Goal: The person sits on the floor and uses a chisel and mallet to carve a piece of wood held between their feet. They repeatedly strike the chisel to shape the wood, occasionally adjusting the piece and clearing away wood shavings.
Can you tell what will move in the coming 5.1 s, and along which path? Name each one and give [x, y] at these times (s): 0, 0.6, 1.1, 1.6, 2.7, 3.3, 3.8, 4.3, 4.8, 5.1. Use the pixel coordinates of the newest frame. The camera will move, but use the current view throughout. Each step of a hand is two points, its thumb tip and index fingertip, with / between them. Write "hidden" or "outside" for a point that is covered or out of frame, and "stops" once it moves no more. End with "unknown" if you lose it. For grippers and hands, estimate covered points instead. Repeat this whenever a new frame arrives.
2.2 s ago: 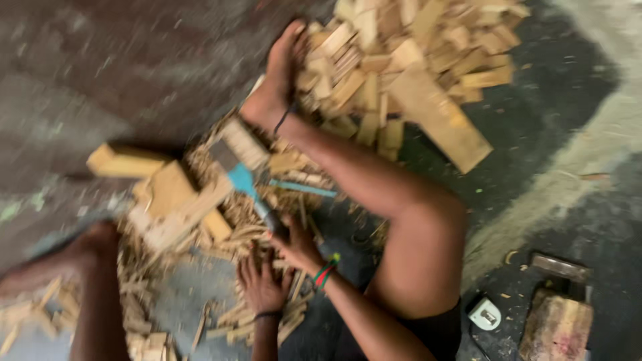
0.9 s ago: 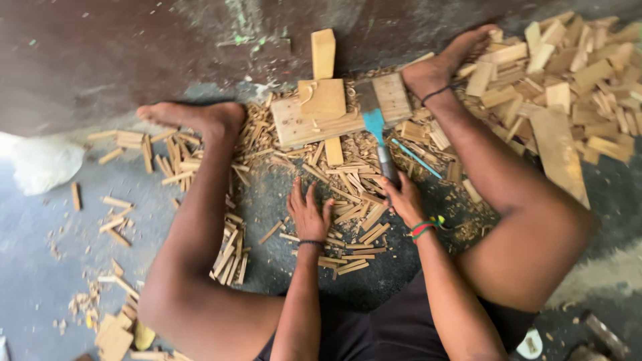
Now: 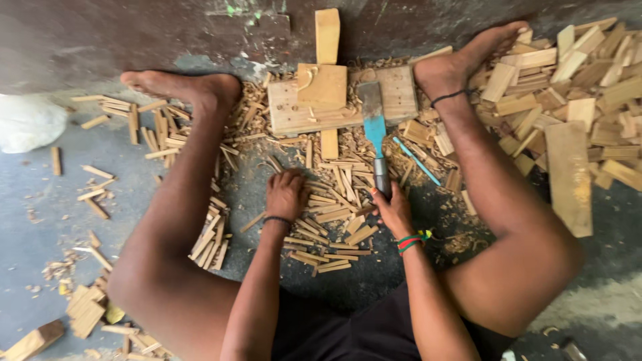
wide chisel with blue blade and dark handle: [378, 145] [376, 147] [371, 152] [377, 150] [374, 149] [390, 151] [369, 175] [367, 174] [367, 174] [360, 172]
narrow wooden strip workpiece: hidden hidden [324, 127] [333, 80] stops
left hand: [307, 190]/[304, 179] [344, 169]/[341, 157] [332, 146]/[340, 143] [325, 103]/[337, 102] [333, 104]/[333, 83] [390, 149]/[385, 124] [400, 159]/[383, 162] [395, 158]/[382, 161] [393, 156]/[385, 157] [390, 157]/[380, 159]
right hand: [371, 191]/[377, 188] [367, 189]/[377, 185] [364, 192]/[374, 187] [367, 192]/[377, 188] [366, 194]/[372, 188] [396, 200]/[397, 188] [381, 223]/[378, 210] [386, 218]/[376, 211] [384, 218]/[376, 215] [371, 221]/[367, 222]

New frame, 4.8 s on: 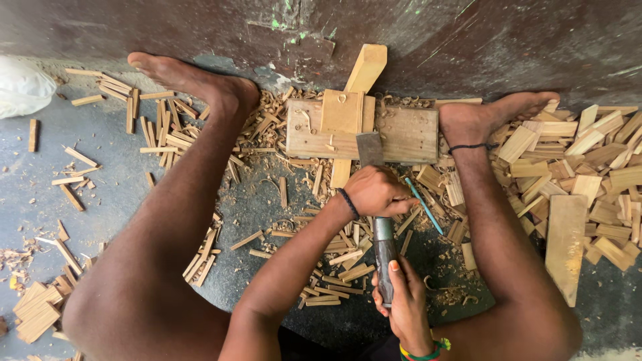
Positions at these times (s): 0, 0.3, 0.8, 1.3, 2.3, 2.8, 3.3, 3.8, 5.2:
wide chisel with blue blade and dark handle: [380, 214] [374, 210] [364, 173] [409, 198] [376, 213] [384, 215] [378, 213] [380, 212] [375, 204]
left hand: [413, 202]/[402, 199] [410, 202]/[396, 200] [398, 163]/[388, 161] [454, 195]/[443, 188] [422, 191]/[399, 195] [431, 207]/[404, 206] [423, 198]/[399, 199] [425, 198]/[401, 199] [418, 192]/[402, 190]
right hand: [393, 263]/[382, 256] [378, 263]/[371, 261] [358, 218]/[357, 222] [400, 257]/[403, 242] [395, 258]/[393, 232] [396, 258]/[398, 233] [390, 256]/[392, 230] [395, 256]/[396, 229] [384, 249]/[389, 222]

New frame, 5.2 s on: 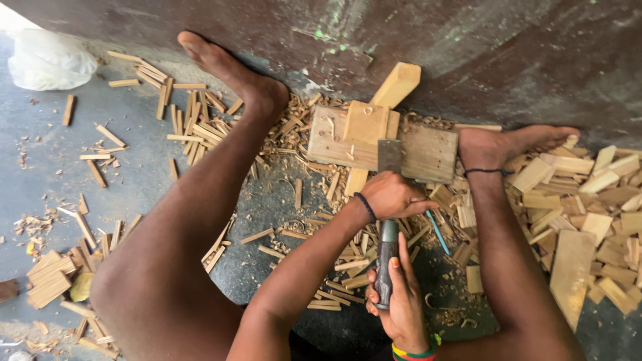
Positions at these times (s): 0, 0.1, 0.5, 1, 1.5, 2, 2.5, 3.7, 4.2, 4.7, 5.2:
wide chisel with blue blade and dark handle: [389, 218] [389, 217] [395, 202] [391, 187] [407, 219] [395, 225] [392, 222] [390, 215] [388, 210] [385, 196] [385, 202]
left hand: [434, 212]/[416, 207] [435, 209]/[414, 205] [439, 190]/[426, 189] [436, 171]/[417, 171] [452, 219]/[433, 207] [437, 226]/[408, 218] [433, 217]/[410, 214] [426, 212]/[413, 210] [424, 207]/[414, 204] [417, 193]/[406, 189] [421, 192]/[409, 186]
right hand: [395, 263]/[400, 237] [396, 260]/[402, 235] [397, 241]/[406, 217] [399, 223]/[403, 200] [415, 264]/[421, 234] [403, 270]/[409, 239] [400, 268]/[407, 237] [386, 259]/[401, 232] [385, 251]/[400, 225] [383, 236]/[395, 210] [381, 233]/[395, 209]

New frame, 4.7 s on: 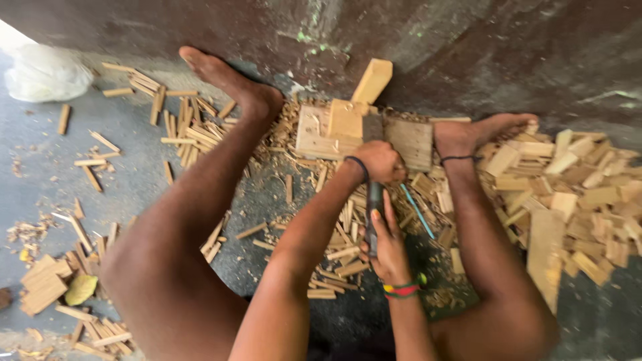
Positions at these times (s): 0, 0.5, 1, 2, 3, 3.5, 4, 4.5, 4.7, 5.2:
wide chisel with blue blade and dark handle: [374, 182] [375, 186] [384, 177] [417, 199] [376, 185] [374, 180] [377, 168] [416, 194] [416, 202] [416, 200]
left hand: [403, 177]/[393, 175] [406, 176]/[395, 173] [421, 168]/[411, 166] [370, 164]/[363, 120] [405, 175]/[397, 176] [408, 168]/[395, 168] [409, 159]/[386, 162] [371, 150]/[364, 141] [366, 144]/[362, 123] [366, 143]/[355, 127]
right hand: [375, 213]/[384, 192] [373, 211]/[384, 192] [387, 208]/[397, 186] [412, 235]/[426, 214] [381, 216]/[388, 195] [379, 209]/[387, 189] [374, 202]/[386, 184] [406, 227]/[423, 209] [405, 237]/[422, 218] [405, 236]/[424, 216]

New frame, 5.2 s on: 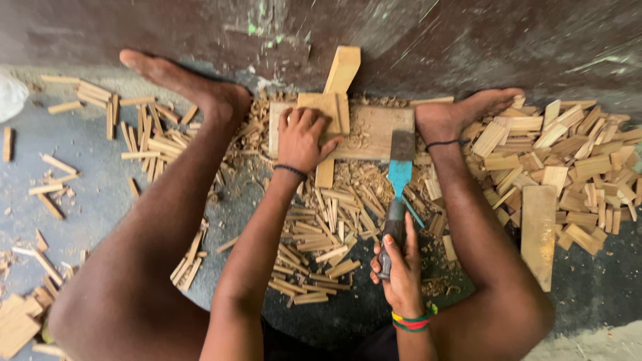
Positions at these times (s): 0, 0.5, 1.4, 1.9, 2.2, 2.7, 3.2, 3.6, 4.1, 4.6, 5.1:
wide chisel with blue blade and dark handle: [397, 198] [381, 200] [355, 210] [356, 207] [355, 201] [356, 162] [357, 207] [357, 205] [356, 204] [356, 193] [354, 167]
left hand: [340, 138]/[328, 120] [337, 142]/[325, 116] [394, 199]/[375, 196] [394, 192]/[376, 193] [389, 185]/[380, 184] [397, 150]/[383, 148] [397, 195]/[380, 191] [396, 192]/[383, 189] [393, 187]/[379, 187] [391, 176]/[376, 178] [389, 149]/[372, 150]
right hand: [387, 238]/[407, 212] [374, 245]/[392, 215] [369, 250]/[372, 221] [362, 249]/[370, 220] [354, 242]/[367, 214] [366, 211]/[372, 186] [369, 250]/[374, 218] [368, 246]/[374, 217] [366, 246]/[372, 217] [356, 233]/[367, 205] [360, 202]/[366, 178]

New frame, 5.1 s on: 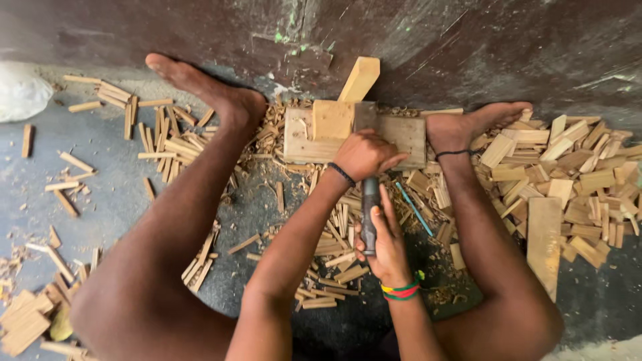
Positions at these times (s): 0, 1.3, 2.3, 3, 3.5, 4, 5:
wide chisel with blue blade and dark handle: [369, 175] [397, 214] [399, 219] [371, 214] [371, 202] [362, 171] [377, 201]
left hand: [404, 159]/[387, 159] [356, 142]/[341, 118] [352, 149]/[342, 116] [408, 208]/[389, 201] [407, 195]/[379, 192] [405, 165]/[391, 160] [400, 183]/[394, 171]
right hand: [375, 210]/[381, 186] [400, 256]/[409, 228] [397, 259]/[410, 233] [381, 255]/[386, 226] [374, 248]/[383, 219] [364, 210]/[376, 185] [384, 243]/[390, 215]

